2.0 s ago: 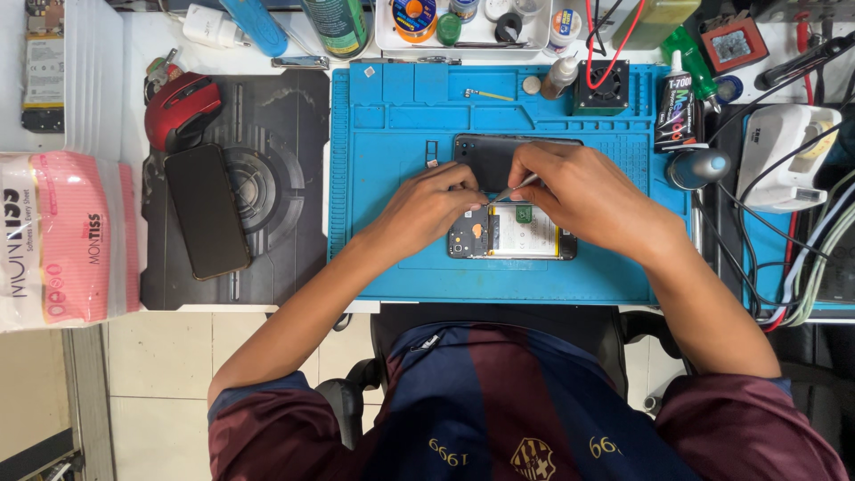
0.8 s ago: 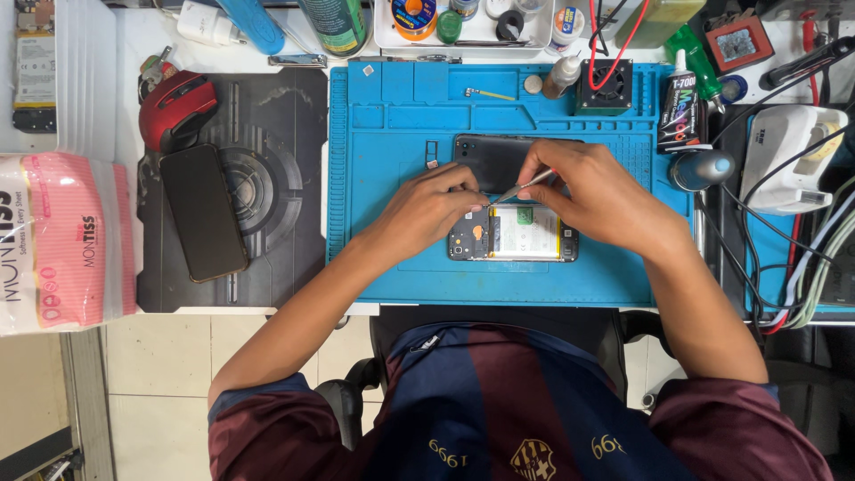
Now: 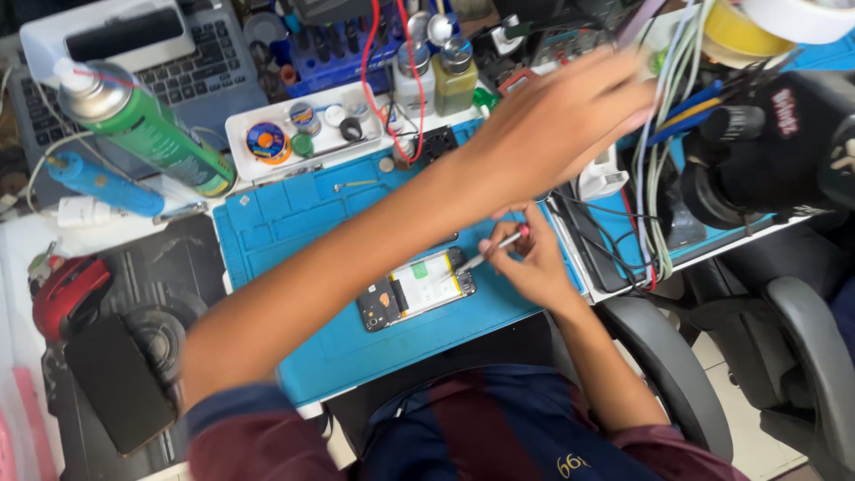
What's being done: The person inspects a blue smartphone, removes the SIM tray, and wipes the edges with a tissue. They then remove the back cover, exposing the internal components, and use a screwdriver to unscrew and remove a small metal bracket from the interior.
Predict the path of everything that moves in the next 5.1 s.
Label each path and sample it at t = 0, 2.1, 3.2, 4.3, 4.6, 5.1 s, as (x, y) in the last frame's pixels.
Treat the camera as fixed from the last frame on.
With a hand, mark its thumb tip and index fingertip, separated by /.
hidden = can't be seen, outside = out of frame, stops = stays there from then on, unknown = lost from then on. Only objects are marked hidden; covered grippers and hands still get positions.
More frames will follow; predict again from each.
silver precision screwdriver with red cap: (492, 250) (516, 210) (382, 235) (396, 245) (396, 244) (386, 254)
right hand: (484, 245)/(496, 213) (530, 204)/(523, 200) (381, 233)/(382, 227) (395, 242)/(396, 231) (395, 240)/(396, 230) (380, 255)/(381, 247)

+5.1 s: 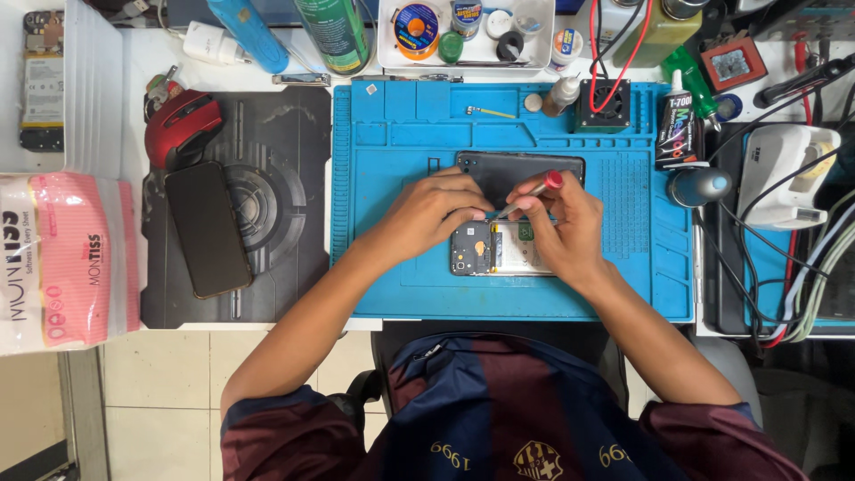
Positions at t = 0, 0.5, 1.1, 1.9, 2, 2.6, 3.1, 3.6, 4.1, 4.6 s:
silver precision screwdriver with red cap: (526, 199) (525, 198) (544, 192) (572, 176) (581, 172) (528, 200) (505, 209) hidden hidden hidden
left hand: (480, 217)/(487, 210) (483, 219)/(490, 211) (490, 222)/(490, 212) (507, 202)/(509, 194) (504, 195)/(506, 188) (477, 208)/(480, 164) (466, 219)/(479, 152) (459, 204)/(481, 153) (471, 187)/(471, 154) (470, 183)/(475, 153)
right hand: (520, 197)/(524, 189) (516, 199)/(523, 191) (540, 189)/(545, 179) (580, 167)/(584, 159) (584, 164)/(588, 158) (514, 204)/(520, 197) (501, 212)/(502, 205) (475, 225)/(460, 187) (458, 230)/(431, 212) (458, 224)/(447, 201)

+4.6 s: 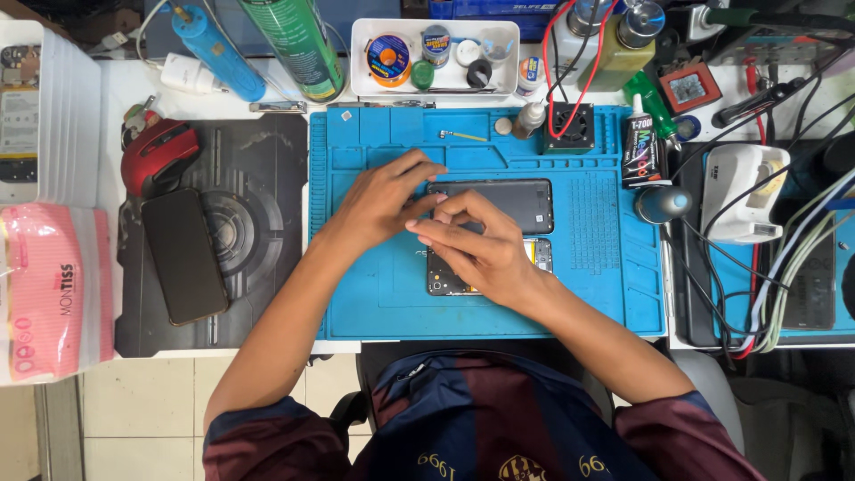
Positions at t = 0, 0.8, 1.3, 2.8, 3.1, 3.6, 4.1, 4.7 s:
silver precision screwdriver with red cap: hidden hidden hidden hidden (435, 217) (524, 181) (494, 208) (461, 238)
left hand: (438, 202)/(441, 174) (442, 194)/(442, 169) (443, 192)/(443, 171) (427, 201)/(443, 174) (430, 204)/(445, 183) (485, 212)/(485, 202) (464, 210)/(479, 204) (453, 191)/(462, 180)
right hand: (424, 242)/(411, 221) (426, 243)/(414, 222) (428, 250)/(416, 223) (449, 228)/(428, 202) (440, 226)/(425, 189) (524, 186)/(536, 143) (498, 211)/(501, 175) (460, 245)/(454, 213)

